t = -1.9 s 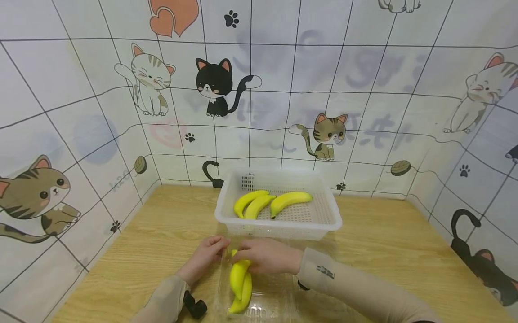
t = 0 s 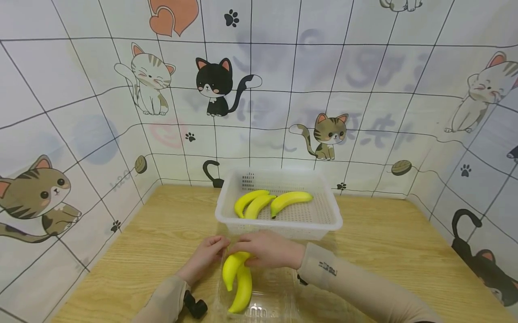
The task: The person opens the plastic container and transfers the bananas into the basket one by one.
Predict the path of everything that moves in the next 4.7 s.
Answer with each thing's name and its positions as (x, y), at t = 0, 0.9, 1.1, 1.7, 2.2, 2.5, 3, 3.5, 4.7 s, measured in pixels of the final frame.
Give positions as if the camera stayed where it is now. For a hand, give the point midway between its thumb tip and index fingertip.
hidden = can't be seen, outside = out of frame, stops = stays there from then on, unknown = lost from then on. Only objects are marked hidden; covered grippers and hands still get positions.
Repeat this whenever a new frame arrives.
yellow banana: (236, 261) (234, 253) (234, 251) (235, 239) (238, 223) (243, 214) (252, 204) (260, 197) (279, 188)
right hand: (240, 260) (239, 251) (238, 249) (241, 238) (243, 224) (247, 216) (256, 207) (262, 200) (279, 192)

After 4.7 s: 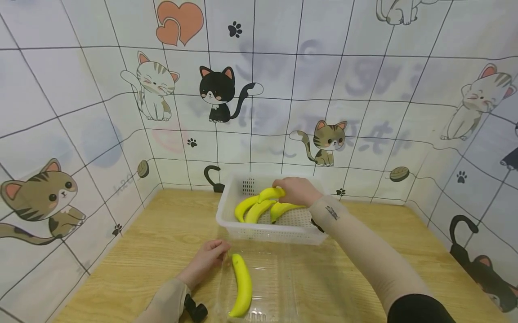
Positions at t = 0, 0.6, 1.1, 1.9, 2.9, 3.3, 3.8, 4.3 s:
yellow banana: (279, 192) (284, 190) (287, 192) (301, 198) (309, 204) (309, 205) (310, 212) (308, 214)
right hand: (279, 196) (284, 192) (287, 194) (300, 199) (311, 207) (311, 207) (307, 211) (305, 215)

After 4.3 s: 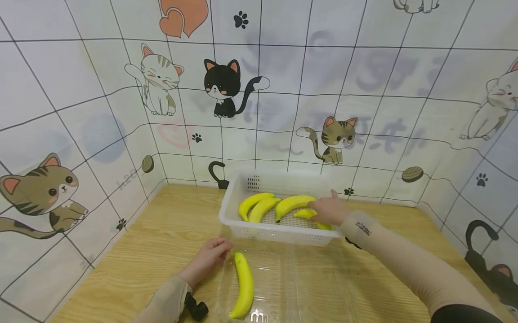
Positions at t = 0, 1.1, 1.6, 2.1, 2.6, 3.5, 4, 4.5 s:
right hand: (312, 215) (311, 224) (312, 224) (312, 222) (305, 212) (265, 234) (246, 264) (251, 273)

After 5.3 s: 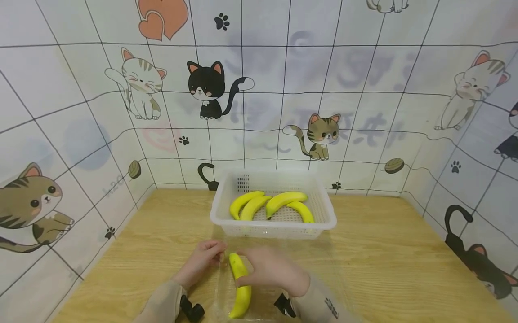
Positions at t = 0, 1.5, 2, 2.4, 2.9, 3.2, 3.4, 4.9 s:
yellow banana: (243, 285) (253, 283) (257, 279) stops
right hand: (238, 269) (244, 288) (248, 283) (244, 272) (244, 268) (244, 262) (246, 261) (238, 244)

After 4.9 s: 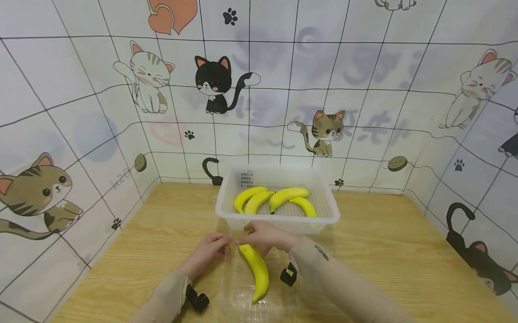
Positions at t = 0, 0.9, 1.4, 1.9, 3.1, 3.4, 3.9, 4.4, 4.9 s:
yellow banana: (260, 269) (260, 270) (261, 262) (263, 254) (266, 249) (268, 248) (270, 246) (270, 244) (271, 240)
right hand: (243, 238) (253, 261) (253, 255) (255, 246) (258, 241) (259, 240) (262, 239) (262, 237) (262, 233)

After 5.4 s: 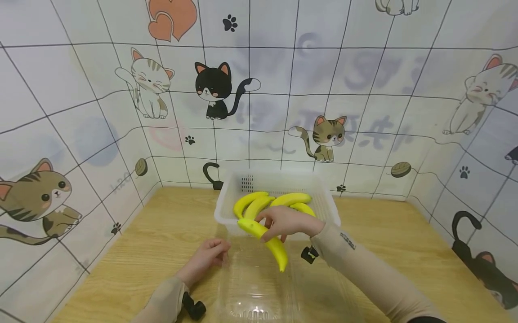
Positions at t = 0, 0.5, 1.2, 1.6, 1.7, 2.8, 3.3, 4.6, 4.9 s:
yellow banana: (270, 240) (273, 232) (276, 225) (278, 221) (278, 220) (286, 205) (289, 198) (290, 202) (291, 204)
right hand: (262, 233) (264, 226) (268, 219) (269, 216) (269, 214) (278, 200) (281, 193) (282, 199) (282, 201)

